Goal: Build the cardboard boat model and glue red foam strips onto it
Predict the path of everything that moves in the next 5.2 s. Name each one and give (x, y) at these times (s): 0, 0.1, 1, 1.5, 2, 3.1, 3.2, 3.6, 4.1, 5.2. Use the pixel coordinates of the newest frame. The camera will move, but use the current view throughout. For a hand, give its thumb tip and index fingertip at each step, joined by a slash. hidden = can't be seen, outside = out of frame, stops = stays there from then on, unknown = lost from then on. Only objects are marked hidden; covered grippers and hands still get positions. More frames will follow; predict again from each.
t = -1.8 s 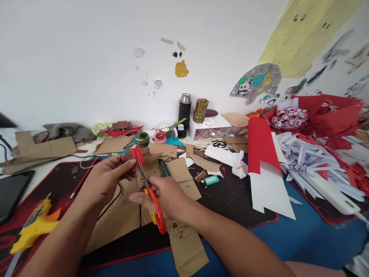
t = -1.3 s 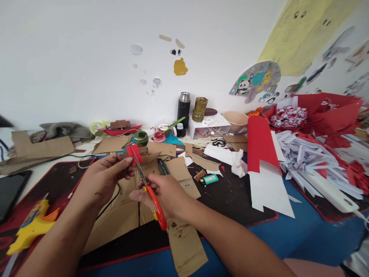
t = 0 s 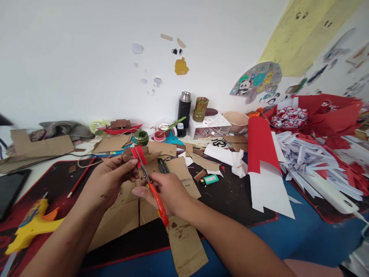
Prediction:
scissors with red and yellow handles: (152, 189) (152, 189) (152, 187) (153, 187) (154, 186) (155, 180) (157, 178) (148, 193) (140, 207) (139, 200)
red foam strip: (137, 154) (137, 154) (138, 154) (139, 154) (138, 155) (129, 153) (127, 151) (100, 144) (98, 143) (89, 139)
red foam strip: hidden hidden hidden hidden hidden (122, 151) (121, 150) (93, 142) (91, 142) (81, 139)
left hand: (143, 164)/(135, 166) (144, 163)/(136, 166) (143, 163)/(138, 164) (143, 162)/(138, 165) (144, 163)/(139, 165) (134, 159)/(126, 162) (133, 158)/(124, 160) (109, 147)/(101, 151) (105, 146)/(96, 152) (96, 144)/(92, 148)
right hand: (127, 196)/(144, 194) (128, 196)/(144, 193) (130, 192)/(150, 194) (130, 193)/(155, 192) (133, 191)/(155, 193) (136, 179)/(151, 187) (139, 174)/(149, 184) (125, 195)/(137, 204) (121, 229)/(127, 219) (118, 216)/(136, 212)

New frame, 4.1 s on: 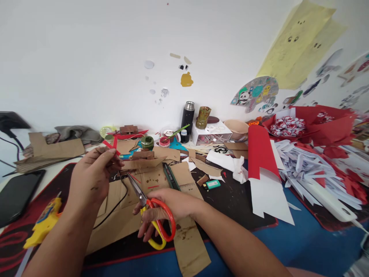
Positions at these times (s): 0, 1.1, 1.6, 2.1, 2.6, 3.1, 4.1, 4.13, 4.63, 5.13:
scissors with red and yellow handles: (148, 207) (147, 201) (137, 216) stops
red foam strip: (114, 147) (106, 143) (127, 149) (141, 162) (142, 157) (144, 156) (145, 158) (145, 159) (151, 181) (152, 184)
red foam strip: (108, 145) (100, 143) (123, 148) (152, 155) (156, 157) (152, 179) (152, 180) (152, 180) (155, 174) (155, 170)
left hand: (120, 150)/(112, 154) (112, 148)/(107, 151) (129, 155)/(125, 158) (142, 170)/(139, 171) (144, 165)/(141, 166) (148, 165)/(144, 161) (148, 167)/(146, 160) (149, 168)/(146, 159) (150, 180)/(150, 181) (157, 176)/(150, 184)
right hand: (136, 224)/(137, 217) (130, 213)/(144, 211) (136, 214)/(143, 201) (144, 159)/(147, 158) (158, 149)/(158, 154) (154, 171)/(156, 174) (154, 172)/(155, 175) (154, 171)/(155, 175) (156, 169)/(157, 174) (157, 165)/(158, 170)

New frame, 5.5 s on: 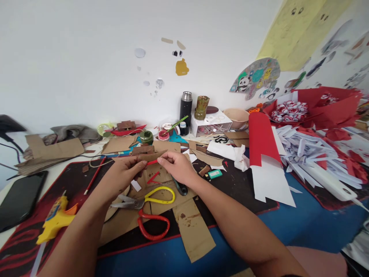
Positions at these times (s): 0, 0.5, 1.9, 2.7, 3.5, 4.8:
red foam strip: (153, 178) (153, 178) (153, 174) (152, 174) (145, 159) (150, 159)
red foam strip: (152, 162) (151, 160) (152, 163) (152, 165) (152, 169) (155, 174)
left hand: (151, 161)/(145, 171) (149, 164)/(146, 171) (149, 176)/(149, 174) (146, 175)/(147, 177) (148, 163)/(145, 159) (156, 164)/(150, 165)
right hand: (156, 159)/(158, 164) (158, 158)/(159, 161) (158, 164)/(159, 166) (158, 164)/(159, 165) (158, 167)/(160, 168) (152, 167)/(153, 171)

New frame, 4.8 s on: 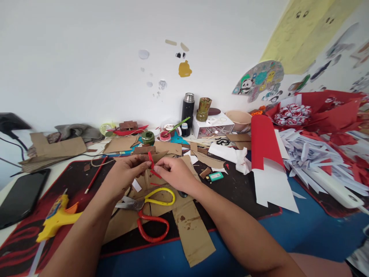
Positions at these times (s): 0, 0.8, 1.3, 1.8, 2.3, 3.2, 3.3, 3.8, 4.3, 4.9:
scissors with red and yellow handles: (142, 206) (145, 207) (148, 198) (142, 171) (152, 178) (156, 179) stops
red foam strip: (151, 159) (136, 152) (104, 141) (124, 149) (125, 147) (128, 147) stops
left hand: (157, 165)/(151, 166) (138, 153)/(137, 157) (109, 143)/(109, 148) (129, 150)/(132, 151) (130, 148)/(128, 152) (134, 149)/(131, 153) stops
right hand: (153, 167)/(154, 171) (144, 238)/(147, 207) (143, 211)/(147, 199) (124, 181)/(139, 175) (141, 180)/(137, 184) (135, 184)/(143, 182) (134, 184)/(144, 182) (140, 181)/(145, 183) (138, 184)/(146, 183) (138, 184)/(145, 184)

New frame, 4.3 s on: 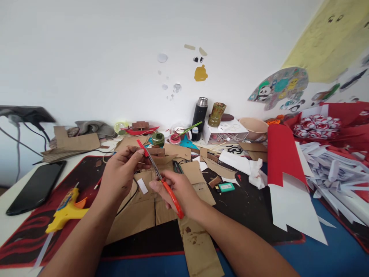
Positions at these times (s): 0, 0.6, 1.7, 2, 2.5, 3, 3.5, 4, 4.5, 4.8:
red foam strip: (141, 147) (142, 147) (142, 147) (142, 147) (141, 147) (145, 149) (150, 153) (154, 154) stops
left hand: (147, 150)/(143, 153) (147, 150)/(143, 153) (148, 150)/(143, 152) (149, 151)/(144, 152) (147, 151)/(143, 152) (150, 153)/(145, 154) (155, 156)/(151, 159) (160, 157)/(157, 158) stops
right hand: (146, 187)/(153, 187) (146, 187)/(152, 187) (145, 187)/(156, 189) (144, 189)/(154, 188) (141, 195)/(148, 188) (139, 204)/(149, 189) (145, 187)/(155, 189) (146, 182)/(154, 186) (147, 182)/(157, 188) (147, 183)/(160, 189)

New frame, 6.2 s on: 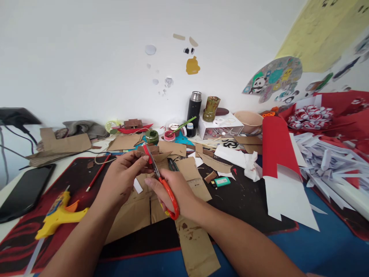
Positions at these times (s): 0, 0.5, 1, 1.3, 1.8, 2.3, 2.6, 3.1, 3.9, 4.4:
scissors with red and yellow handles: (161, 182) (169, 168) (173, 163) (173, 163) (174, 162) (173, 161) (175, 160) (176, 158) (175, 158) (173, 160)
red foam strip: (147, 154) (149, 155) (154, 156) (161, 169) (161, 163) (156, 163) (157, 159) (159, 159) (159, 160) (154, 159)
left hand: (153, 156)/(150, 159) (155, 156)/(152, 162) (158, 159)/(154, 166) (164, 166)/(164, 170) (164, 166)/(161, 172) (155, 160)/(150, 166) (149, 157)/(146, 157) (151, 162)/(152, 162) (151, 162)/(152, 162) (153, 160)/(151, 151)
right hand: (140, 183)/(154, 188) (152, 166)/(160, 173) (156, 158)/(164, 166) (156, 159)/(164, 167) (158, 157)/(168, 166) (160, 158)/(167, 165) (163, 157)/(169, 164) (165, 153)/(169, 162) (164, 155)/(170, 163) (161, 160)/(166, 165)

